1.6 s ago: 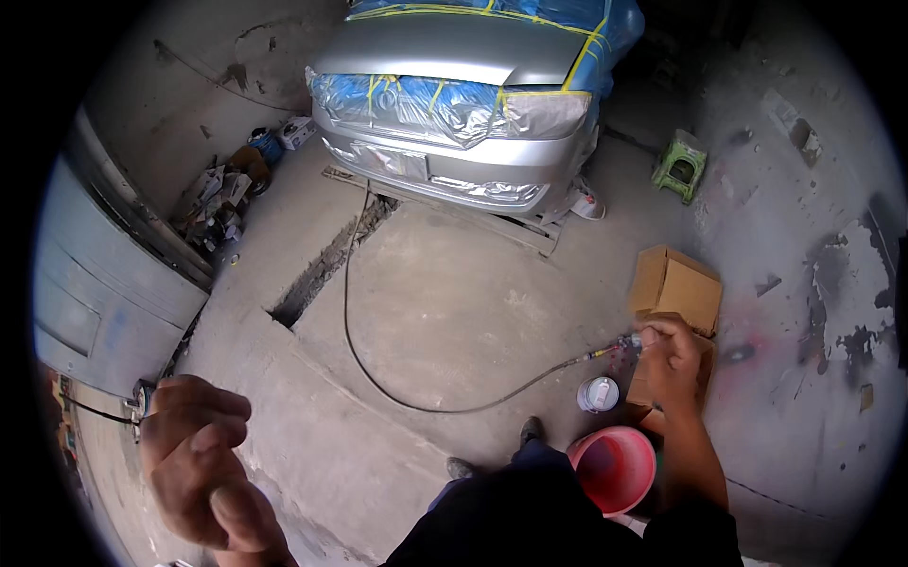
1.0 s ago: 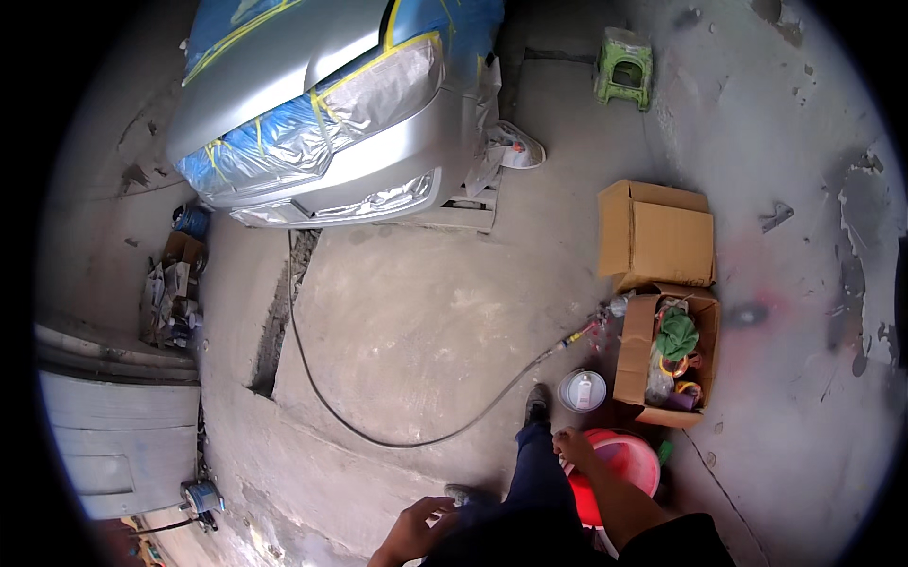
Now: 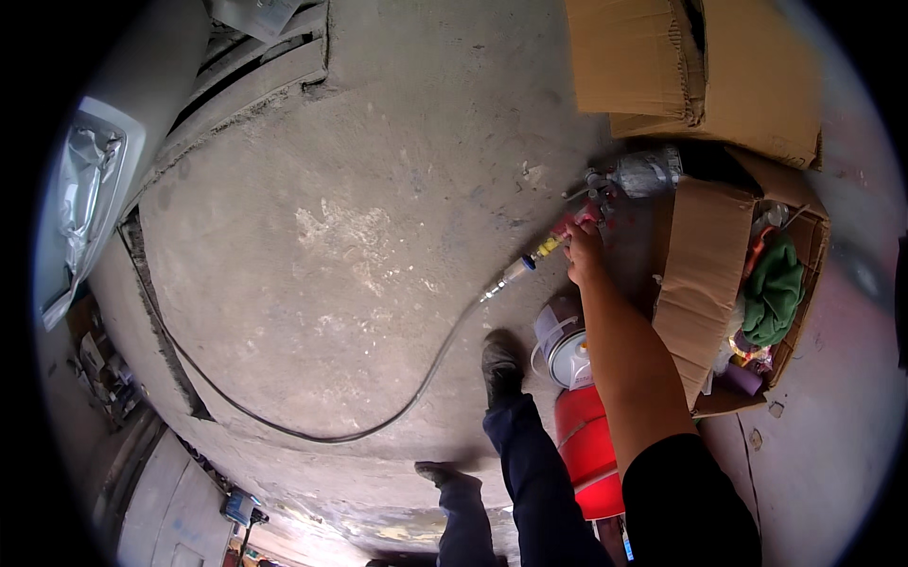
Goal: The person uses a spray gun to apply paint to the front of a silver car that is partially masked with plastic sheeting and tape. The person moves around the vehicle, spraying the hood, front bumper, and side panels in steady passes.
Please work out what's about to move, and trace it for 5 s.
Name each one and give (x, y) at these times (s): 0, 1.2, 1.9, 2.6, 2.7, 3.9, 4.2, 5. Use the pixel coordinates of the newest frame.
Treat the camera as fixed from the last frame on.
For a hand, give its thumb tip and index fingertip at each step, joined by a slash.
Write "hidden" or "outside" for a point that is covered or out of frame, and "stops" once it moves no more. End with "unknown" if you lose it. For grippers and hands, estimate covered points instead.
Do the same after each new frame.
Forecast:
black air hose: (333, 439) outside hidden hidden hidden outside outside (165, 556)
left hand: outside outside outside outside outside outside/(326, 565) (285, 566)/(291, 562) outside
right hand: (567, 223)/(567, 224) outside unknown

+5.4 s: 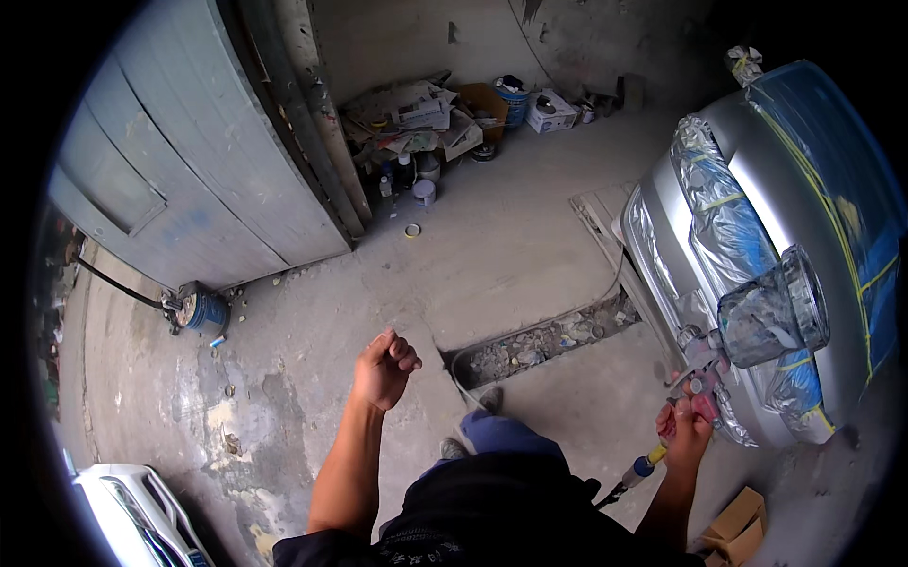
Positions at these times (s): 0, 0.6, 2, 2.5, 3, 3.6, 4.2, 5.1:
paint spray gun with cup and red handle: (728, 342) (774, 198) hidden (800, 153) (776, 143) (719, 59) (732, 92) (691, 37)
black air hose: (461, 390) (592, 323) (456, 234) (483, 101) (537, 91) (551, 62) (597, 76) (615, 73)
left hand: (383, 329)/(395, 350) (433, 246)/(432, 252) (393, 166)/(383, 169) (432, 110)/(427, 114) (482, 89)/(480, 91) (531, 75)/(529, 76) (576, 85)/(572, 86) (615, 105)/(611, 105)
right hand: (682, 400)/(680, 382) (729, 239)/(738, 233) unknown

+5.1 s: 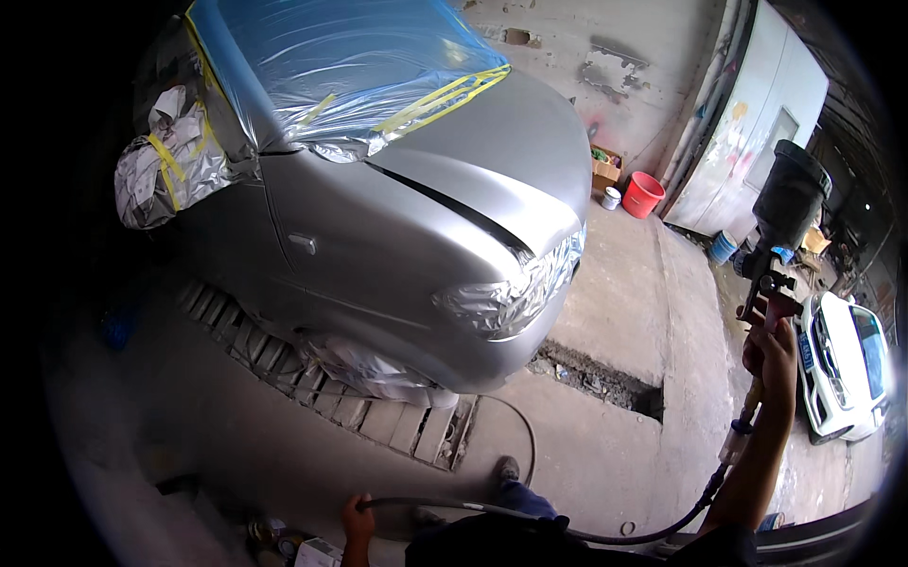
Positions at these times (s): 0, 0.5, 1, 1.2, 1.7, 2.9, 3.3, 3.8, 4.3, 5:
paint spray gun with cup and red handle: (772, 244) (754, 273) (754, 268) (748, 251) (604, 105) (457, 48) (528, 83) (659, 178) (694, 245) (649, 194)
black air hose: (497, 509) (481, 506) (463, 494) (435, 493) (389, 487) (397, 492) (405, 492) (442, 493) (464, 491) (449, 502)
left hand: (369, 496)/(368, 503) (354, 481)/(350, 489) (348, 472)/(343, 473) (341, 467)/(337, 466) (330, 464)/(325, 464) (324, 482)/(320, 484) (324, 483)/(321, 484) (332, 476)/(328, 477) (334, 477)/(329, 478) (335, 485)/(330, 485)
right hand: (759, 327)/(757, 305) (735, 352)/(732, 334) (732, 347)/(731, 326) (728, 346)/(725, 321) (614, 219)/(614, 199) (474, 127)/(475, 136) (542, 160)/(544, 164) (653, 244)/(647, 243) (678, 294)/(674, 294) (643, 282)/(640, 270)

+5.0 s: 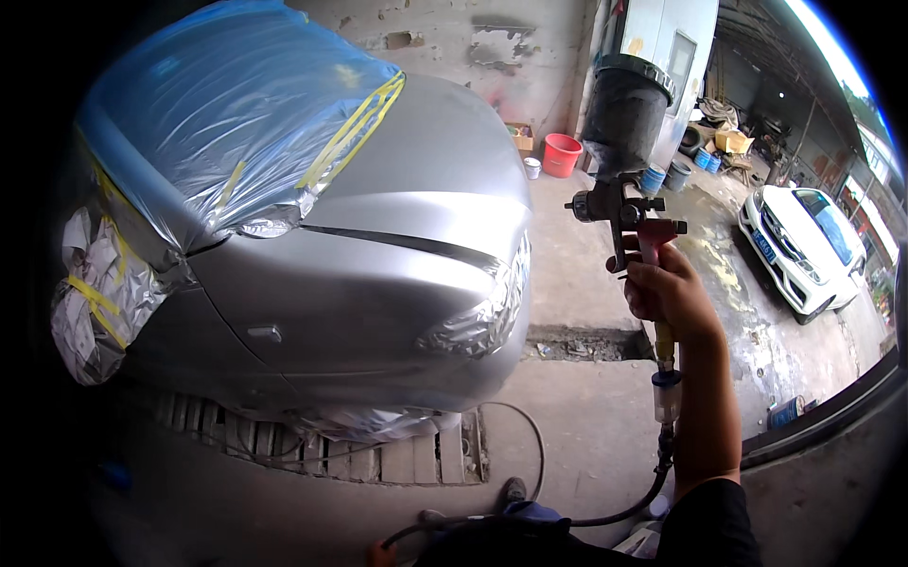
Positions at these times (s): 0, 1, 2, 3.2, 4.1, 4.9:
paint spray gun with cup and red handle: (620, 177) (633, 203) (501, 153) (658, 285) (149, 251) (638, 390)
black air hose: (518, 520) (512, 527) (476, 544) (490, 529) (349, 549) (401, 556)
left hand: (392, 542)/(387, 544) (396, 538)/(391, 536) (380, 549)/(375, 550) (394, 553)/(388, 553) (326, 553)/(325, 551) (323, 546)/(320, 545)
right hand: (640, 265)/(630, 252) (642, 296)/(639, 270) (534, 275)/(531, 251) (657, 368)/(657, 339) (195, 413)/(202, 384) (584, 469)/(590, 456)

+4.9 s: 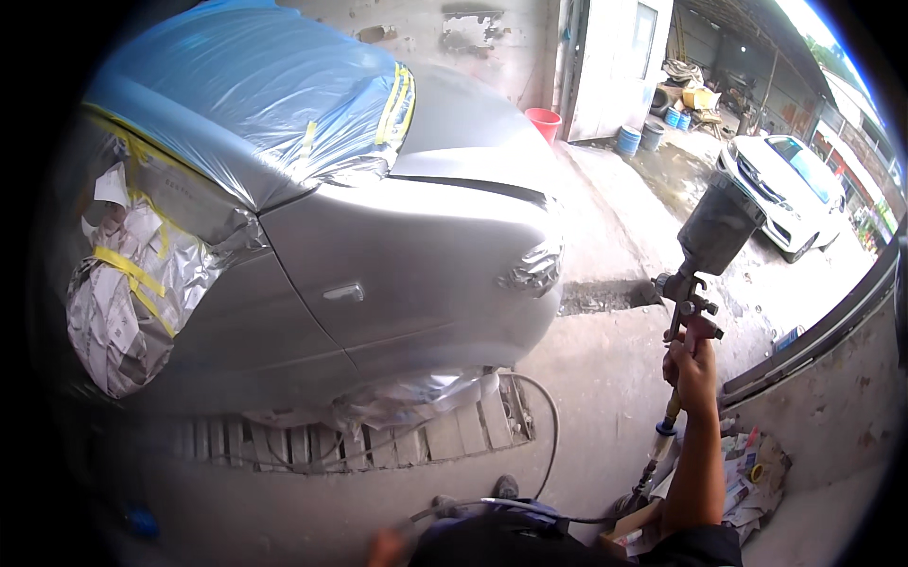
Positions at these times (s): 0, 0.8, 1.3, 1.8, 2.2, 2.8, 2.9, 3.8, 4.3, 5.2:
paint spray gun with cup and red handle: (695, 272) (452, 380) (657, 360) (474, 425) (571, 399) (529, 427) (493, 450) (511, 446) (588, 406) (571, 407)
black air hose: (511, 503) (412, 503) (440, 508) (411, 512) (432, 513) (415, 509) (416, 506) (430, 507) (439, 502) (442, 504)
left hand: (402, 535)/(397, 535) outside (365, 556)/(362, 558) outside outside outside outside outside outside outside
right hand: (672, 344)/(672, 334) (415, 454)/(416, 459) (597, 416)/(598, 406) (443, 473)/(442, 470) (526, 446)/(526, 442) (490, 451)/(489, 445) (460, 468)/(454, 461) (485, 469)/(480, 464) (545, 430)/(546, 427) (531, 433)/(530, 432)

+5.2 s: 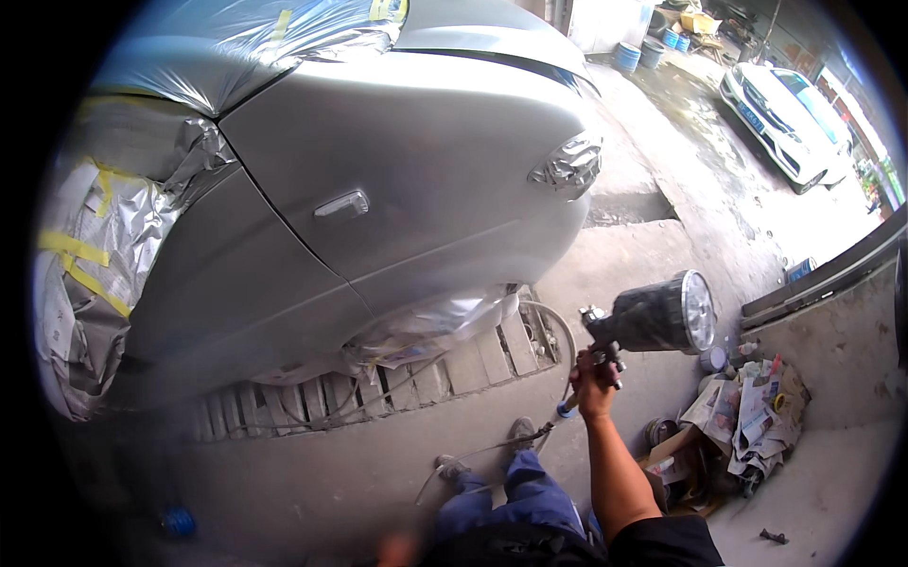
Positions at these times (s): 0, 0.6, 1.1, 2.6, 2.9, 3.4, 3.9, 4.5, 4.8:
paint spray gun with cup and red handle: (624, 326) (498, 406) (610, 354) (582, 372) (557, 397) (411, 443) (413, 429) (335, 406) (368, 423)
black air hose: (482, 449) (443, 464) (457, 458) (440, 459) (429, 474) (403, 505) (402, 492) (381, 491) (387, 493)
left hand: (411, 544)/(409, 543) (389, 542)/(388, 540) (401, 543)/(399, 545) (400, 540)/(395, 543) (397, 541)/(389, 543) (412, 553)/(407, 555) (414, 549)/(409, 543) (409, 551)/(401, 543) (406, 550)/(398, 542)
right hand: (581, 358)/(579, 357) (479, 429)/(474, 426) (568, 379)/(566, 380) (545, 391)/(541, 393) (523, 415)/(529, 405) (418, 447)/(421, 430) (415, 442)/(418, 421) (363, 422)/(354, 407) (385, 437)/(377, 422)

